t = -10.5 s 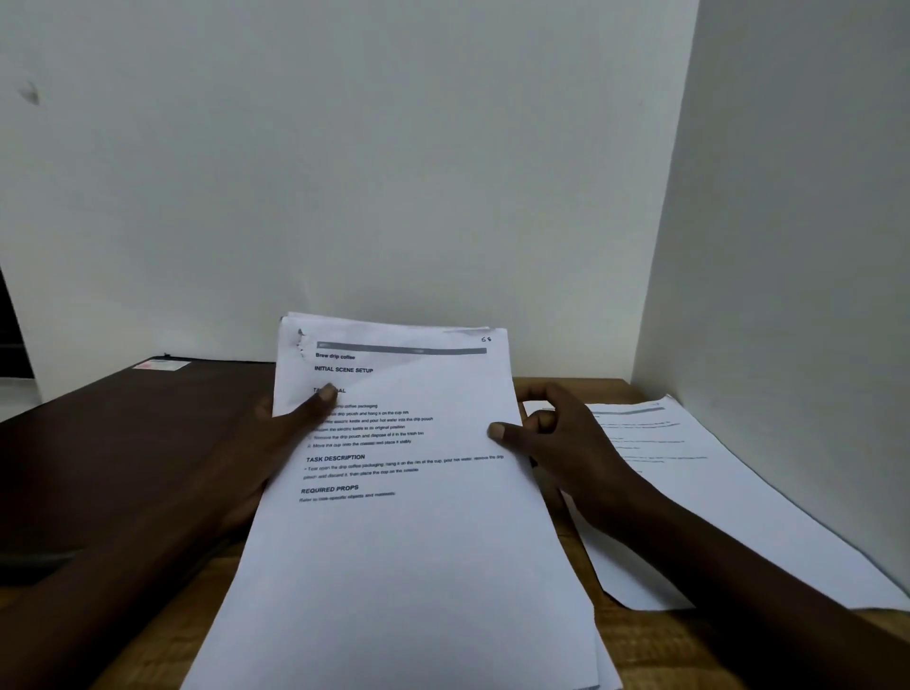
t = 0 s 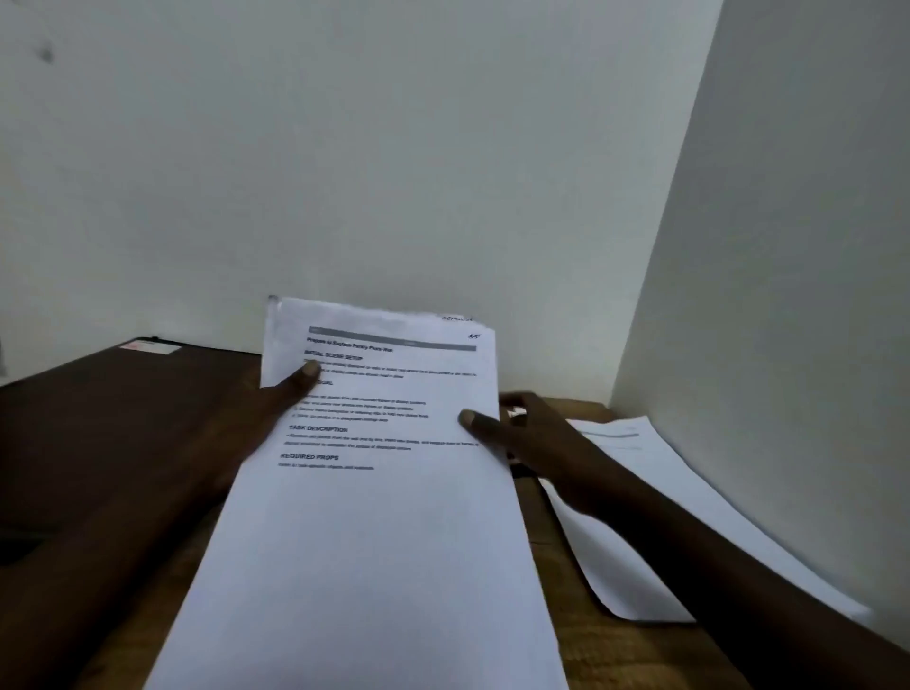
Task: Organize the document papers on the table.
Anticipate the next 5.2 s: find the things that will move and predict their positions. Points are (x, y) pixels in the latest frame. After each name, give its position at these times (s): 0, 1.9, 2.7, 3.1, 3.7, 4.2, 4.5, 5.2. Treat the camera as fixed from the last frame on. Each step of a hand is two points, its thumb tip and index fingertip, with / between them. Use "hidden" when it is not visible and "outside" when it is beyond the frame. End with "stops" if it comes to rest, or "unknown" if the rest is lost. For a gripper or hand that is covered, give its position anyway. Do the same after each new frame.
stack of printed papers: (373, 491) (388, 503) (386, 483) (395, 487) (412, 497) (443, 494) (454, 487) (385, 512)
text sheet with gray header: (377, 491) (674, 519) (691, 519) stops
sheet with QR code and photos: hidden (388, 498) (397, 478) (405, 483) (440, 494) (469, 495) (475, 486) (412, 477)
left hand: (318, 359)/(321, 370) (342, 394)/(344, 392) (327, 368)/(330, 369) (339, 379)/(344, 381) (386, 388)/(383, 381) (377, 378)/(374, 373) (386, 376)/(382, 369) (304, 406)/(326, 390)
right hand: (467, 410)/(490, 401) (538, 477)/(540, 451) (485, 430)/(490, 425) (489, 440)/(497, 446) (498, 429)/(493, 416) (518, 431)/(518, 410) (521, 432)/(530, 405) (505, 416)/(509, 412)

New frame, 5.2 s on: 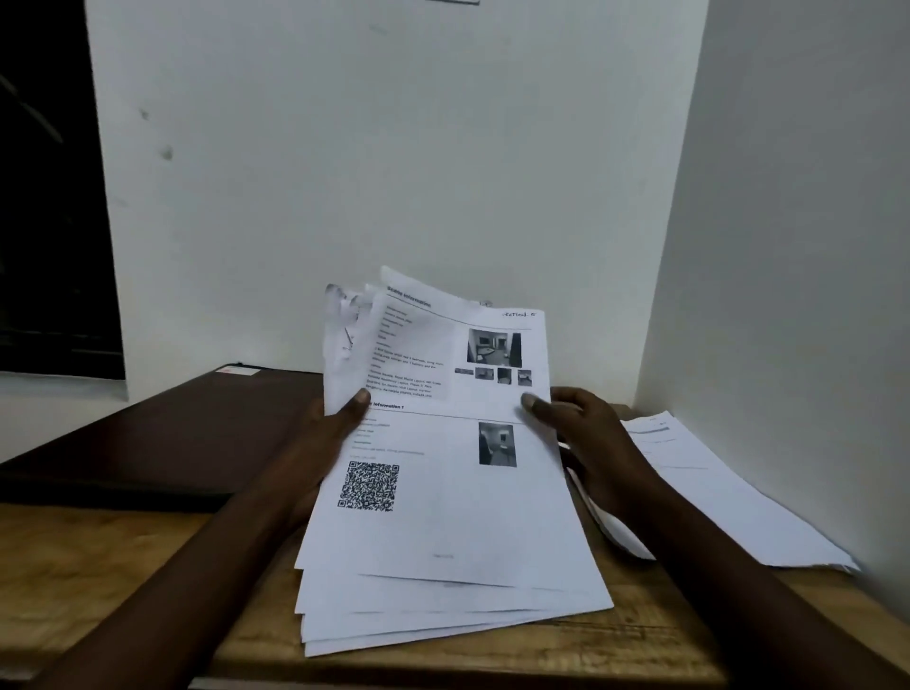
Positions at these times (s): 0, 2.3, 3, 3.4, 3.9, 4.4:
stack of printed papers: (434, 477) (370, 499) (354, 499) (355, 482) (356, 461) (370, 483)
sheet with QR code and photos: (452, 430) (571, 567) (571, 567) (571, 567) hidden hidden
sheet with QR code and wide photo: hidden (395, 430) (429, 436) (560, 354) (526, 504) (550, 547)
sheet with QR code and photos: hidden hidden (290, 497) (321, 478) (355, 456) (363, 487)
left hand: (370, 396)/(385, 385) (305, 413)/(308, 401) (293, 422)/(296, 408) unknown
right hand: (524, 399)/(529, 399) (515, 405)/(485, 431) (505, 444)/(507, 468) (627, 405)/(621, 409) (551, 488)/(570, 478) (442, 446)/(462, 450)

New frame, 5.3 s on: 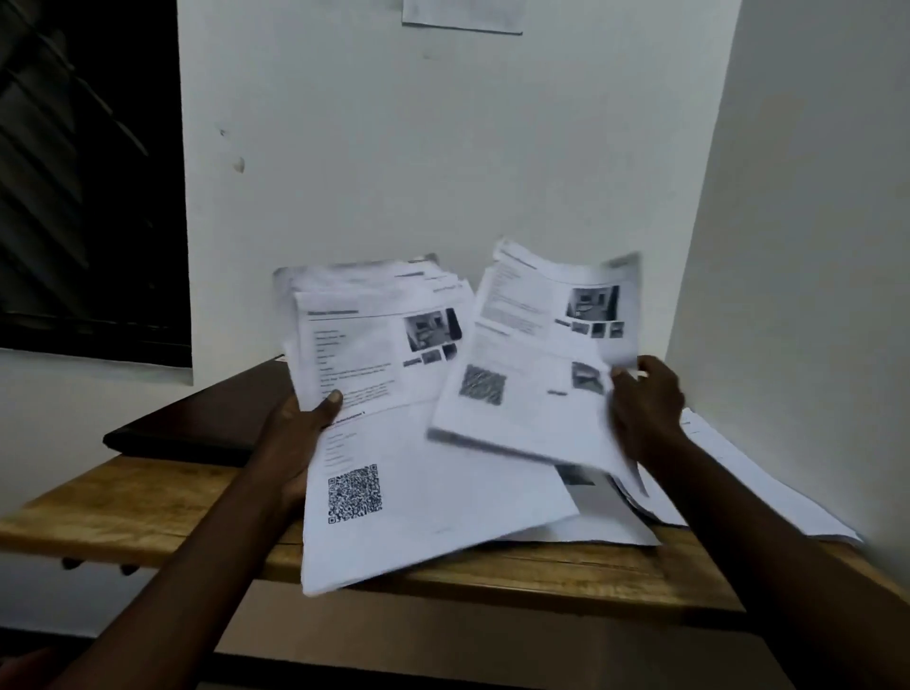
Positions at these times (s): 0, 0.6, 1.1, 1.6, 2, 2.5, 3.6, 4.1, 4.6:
stack of printed papers: (398, 427) (407, 414) (434, 433) (434, 439) (392, 436) (373, 379) (428, 447) (404, 409) (409, 416)
sheet with QR code and photos: (547, 356) (536, 494) (598, 519) (598, 519) hidden hidden hidden hidden hidden
sheet with QR code and photos: (405, 420) (428, 414) (448, 428) (475, 418) (508, 399) (564, 455) (593, 513) (593, 513) hidden
sheet with QR code and panoramic photo: hidden hidden hidden hidden (388, 428) (385, 376) (453, 431) (578, 373) (558, 479)
left hand: (343, 400)/(353, 382) (353, 395)/(359, 384) (368, 393)/(375, 385) (366, 385)/(375, 378) (350, 391)/(355, 383) (313, 377)/(316, 371) (364, 381)/(377, 378) (341, 383)/(341, 380) (350, 389)/(351, 378)
right hand: (617, 367)/(618, 367) (567, 456)/(582, 427) (490, 407)/(514, 403) (530, 399)/(541, 417) (585, 385)/(576, 385) (623, 427)/(619, 438) (516, 409)/(536, 409) (641, 388)/(639, 396) (594, 447)/(597, 441)

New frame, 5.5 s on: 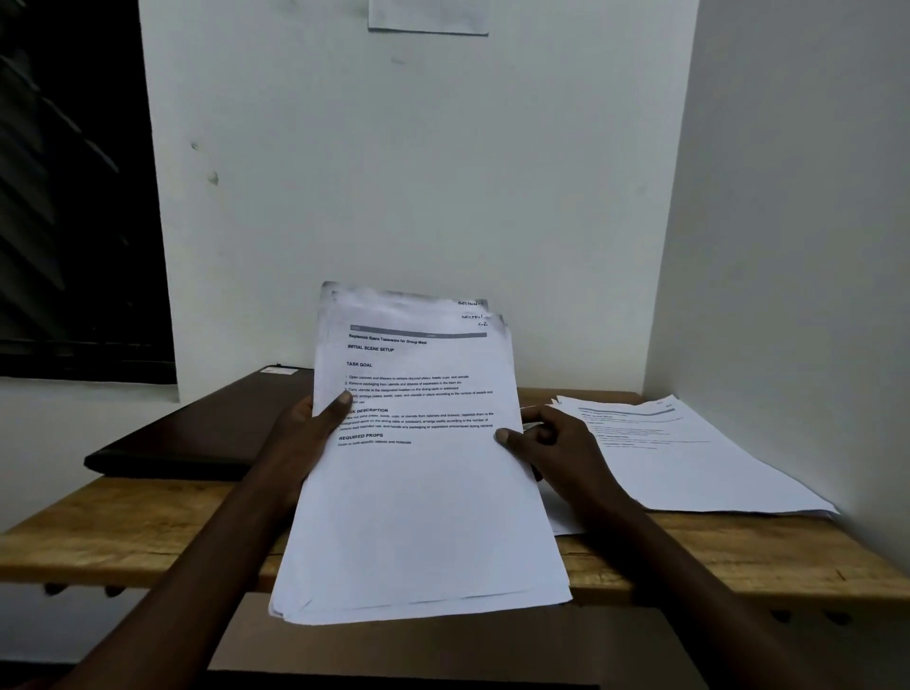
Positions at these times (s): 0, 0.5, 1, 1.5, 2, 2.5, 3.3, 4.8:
stack of printed papers: (419, 448) (442, 443) (460, 438) (476, 442) (367, 410) (242, 389) (329, 377) (168, 315)
text sheet with gray header: (422, 448) (455, 427) (658, 398) (657, 452) stops
text sheet with gray header: hidden hidden (469, 439) (484, 446) (395, 370) (401, 341) hidden (307, 445)
text sheet with gray header: hidden hidden hidden hidden hidden (257, 390) (339, 376) (406, 359)
right hand: (498, 433)/(510, 428) (552, 412)/(542, 407) (730, 391)/(739, 387) (608, 364)/(608, 388) (464, 363)/(465, 366) (473, 355)/(466, 359) (420, 401)/(429, 406) (462, 376)/(463, 378)

